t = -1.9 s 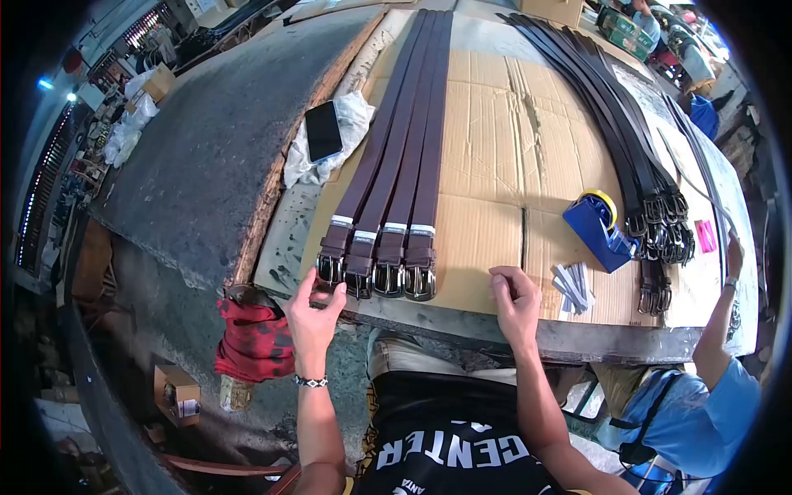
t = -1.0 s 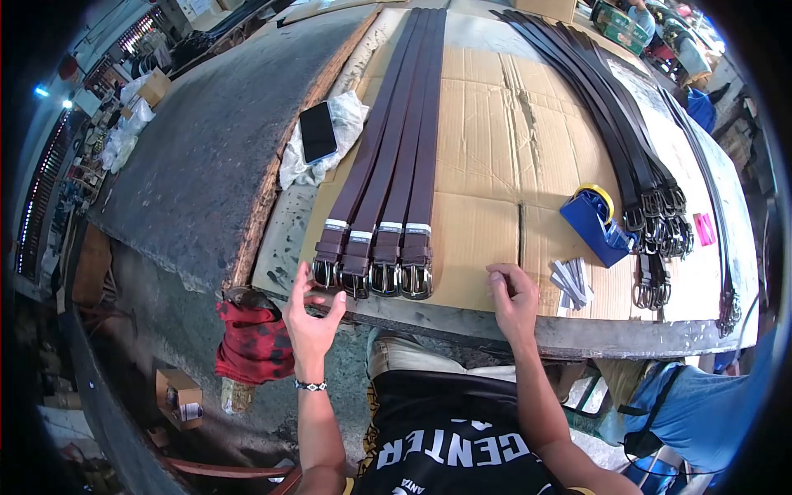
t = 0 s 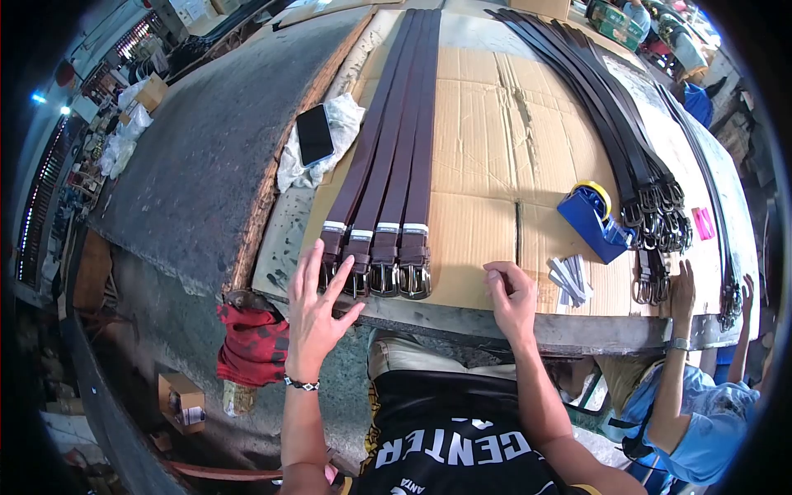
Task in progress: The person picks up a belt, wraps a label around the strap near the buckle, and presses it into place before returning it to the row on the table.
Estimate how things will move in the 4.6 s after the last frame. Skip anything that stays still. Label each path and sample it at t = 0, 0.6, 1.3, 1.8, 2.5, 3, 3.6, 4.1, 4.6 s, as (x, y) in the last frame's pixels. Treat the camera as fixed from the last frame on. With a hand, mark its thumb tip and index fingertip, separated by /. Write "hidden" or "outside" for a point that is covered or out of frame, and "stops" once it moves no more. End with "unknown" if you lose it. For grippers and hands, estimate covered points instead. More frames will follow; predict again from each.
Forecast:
brown leather belt with metal buckle: hidden hidden hidden hidden hidden hidden (635, 155) (572, 117) (524, 207)
brown leather belt with white label: (364, 150) (364, 149) (372, 127) (391, 103) (398, 100) (368, 155) stops
left hand: (356, 302)/(351, 258) (353, 295)/(352, 252) (377, 150)/(357, 126) (396, 128)/(373, 103) (402, 122)/(377, 99) (477, 263)/(485, 244) (499, 298)/(501, 293) (491, 288)/(497, 290) (493, 381)/(495, 377)
right hand: (494, 274)/(490, 269) (494, 274)/(490, 269) (497, 274)/(493, 270) (498, 273)/(495, 269) (498, 276)/(497, 271) (613, 258)/(608, 250) (648, 189)/(659, 187) (561, 185)/(554, 180) (506, 419)/(502, 403)

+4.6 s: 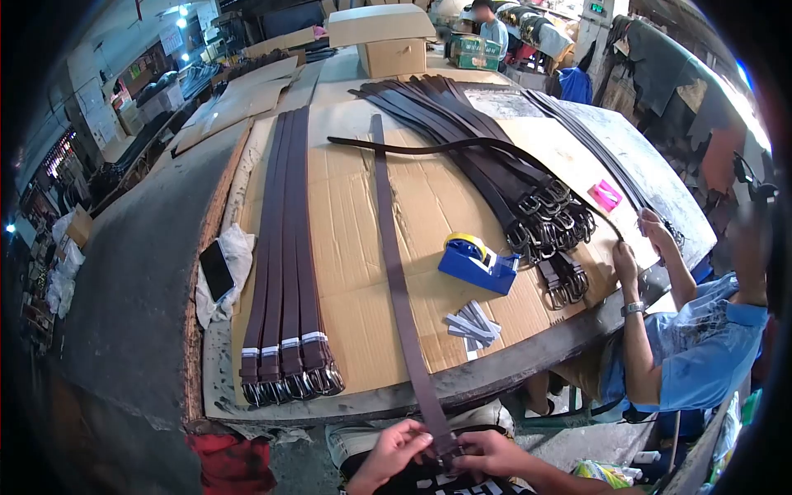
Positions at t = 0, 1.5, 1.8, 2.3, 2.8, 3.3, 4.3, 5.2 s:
brown leather belt with metal buckle: (397, 285) (382, 287) (384, 293) (386, 299) stops
white and grey paper label strip: hidden hidden (479, 324) (394, 391) (388, 402) stops
left hand: (428, 439)/(430, 435) (391, 394)/(389, 384) (387, 393)/(389, 388) (384, 401)/(386, 397) (384, 404)/(387, 403) (385, 405)/(388, 405) stops
right hand: (454, 466)/(448, 453) (480, 336)/(487, 333) (484, 329)/(487, 321) (418, 396)/(410, 387) (411, 403)/(407, 391) (419, 396)/(417, 384) (413, 409)/(410, 393) (420, 411)/(419, 403)

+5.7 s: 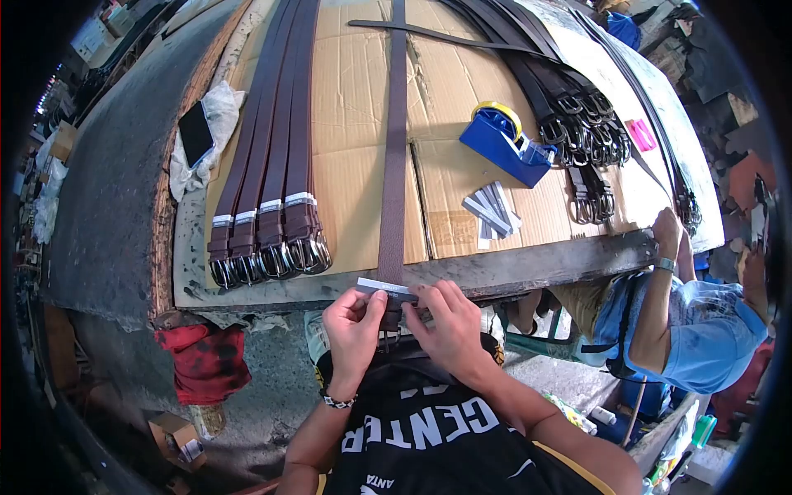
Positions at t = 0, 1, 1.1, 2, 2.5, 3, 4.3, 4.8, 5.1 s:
brown leather belt with metal buckle: (395, 161) (394, 160) (395, 161) (395, 162) (390, 161) (392, 162) (380, 169) stops
white and grey paper label strip: (387, 290) (387, 288) (388, 288) (383, 291) (379, 291) (384, 291) (377, 301) stops
left hand: (380, 293)/(383, 299) (381, 292)/(382, 296) (382, 292)/(383, 297) (379, 299)/(379, 295) (368, 301)/(363, 293) (369, 290)/(380, 296) (365, 303)/(372, 302) (363, 305)/(369, 311) (366, 302)/(373, 309)
right hand: (413, 307)/(415, 292) (415, 302)/(414, 280) (415, 302)/(414, 280) (400, 293)/(401, 294) (393, 293)/(394, 295) (399, 290)/(397, 294) (389, 301)/(393, 303) stops

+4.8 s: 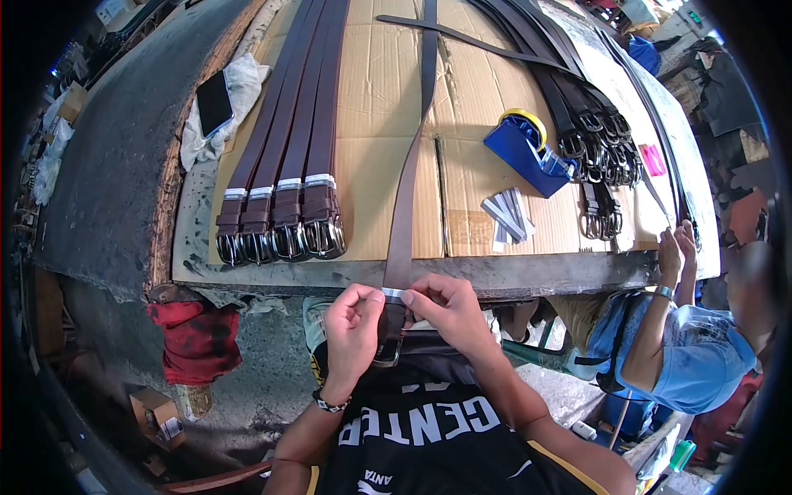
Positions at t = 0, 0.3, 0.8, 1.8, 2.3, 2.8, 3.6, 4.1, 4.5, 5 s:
brown leather belt with metal buckle: (411, 161) (412, 161) (412, 162) (411, 163) (409, 164) (407, 163) (409, 165) (407, 164) (419, 154) (433, 148)
left hand: (377, 295)/(381, 302) (382, 293)/(388, 301) (379, 292)/(381, 301) (382, 296)/(385, 304) (384, 293)/(383, 305) (384, 314)/(390, 304) (389, 311)/(393, 307) (386, 308)/(389, 310) (387, 307)/(388, 311) (393, 309)/(393, 312)
right hand: (408, 296)/(407, 300) (408, 296)/(405, 300) (406, 299)/(405, 300) (403, 300)/(404, 304) (402, 298)/(410, 305) (394, 296)/(411, 301) (396, 297)/(413, 301) (404, 297)/(407, 302) (552, 209)/(547, 207) (572, 163)/(568, 165)

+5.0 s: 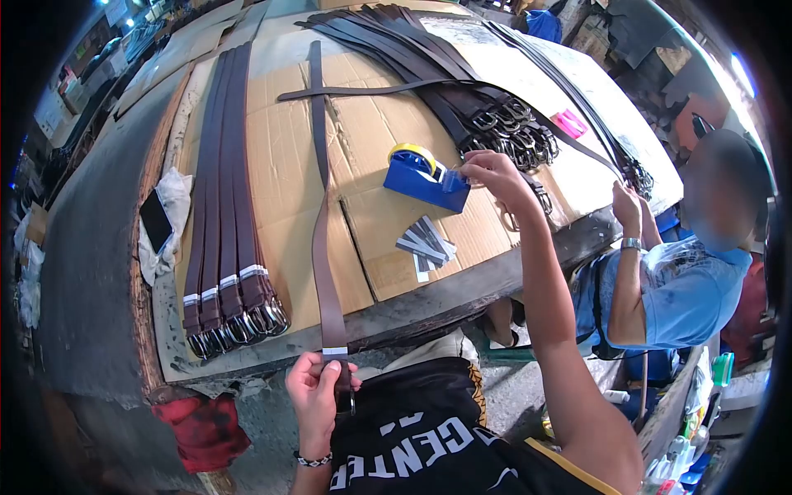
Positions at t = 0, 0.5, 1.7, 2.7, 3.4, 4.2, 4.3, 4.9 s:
brown leather belt with metal buckle: (323, 217) (324, 216) (307, 235) (307, 241) (308, 244) (315, 240) (313, 241) (306, 244)
left hand: (334, 362)/(335, 364) (336, 363)/(337, 365) (335, 357)/(337, 358) (349, 359)/(343, 359) (349, 359)/(341, 357) (343, 360)/(343, 361) (341, 360)/(343, 360) (334, 360)/(337, 357)
right hand: (465, 172)/(464, 175) (465, 166)/(461, 168) (468, 218)/(460, 219) (345, 353)/(330, 314) (347, 351)/(334, 317) (343, 350)/(343, 292) (344, 351)/(341, 295) (356, 341)/(357, 327)

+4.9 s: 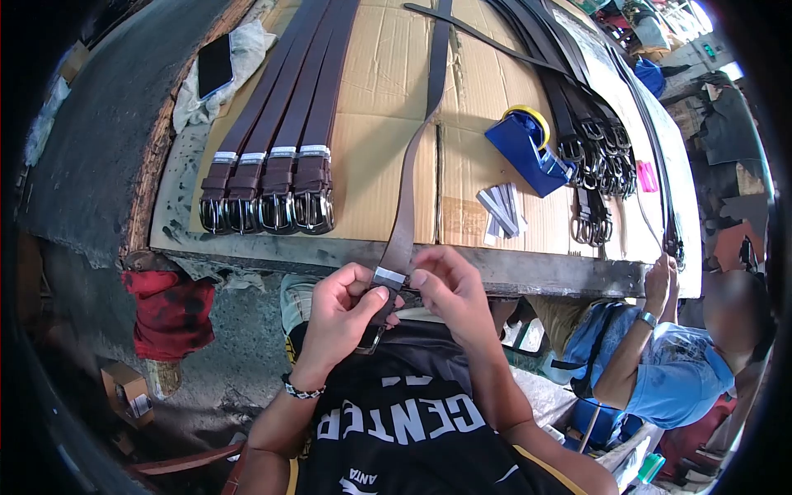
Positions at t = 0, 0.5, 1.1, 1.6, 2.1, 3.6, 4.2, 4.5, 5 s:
brown leather belt with metal buckle: (412, 148) (415, 146) (417, 145) (414, 145) (408, 143) (439, 115) (439, 116) (433, 116) (453, 110)
left hand: (384, 290)/(387, 288) (390, 290)/(391, 290) (383, 270)/(389, 290) (371, 266)/(388, 284) (371, 274)/(384, 284) (400, 278)/(388, 294) (390, 279)/(379, 290) stops
right hand: (416, 278)/(420, 262) (399, 280)/(409, 289) (396, 281)/(404, 285) (394, 281)/(402, 288) (393, 283)/(398, 286) (409, 282)/(420, 294) (400, 289)/(404, 295) stops

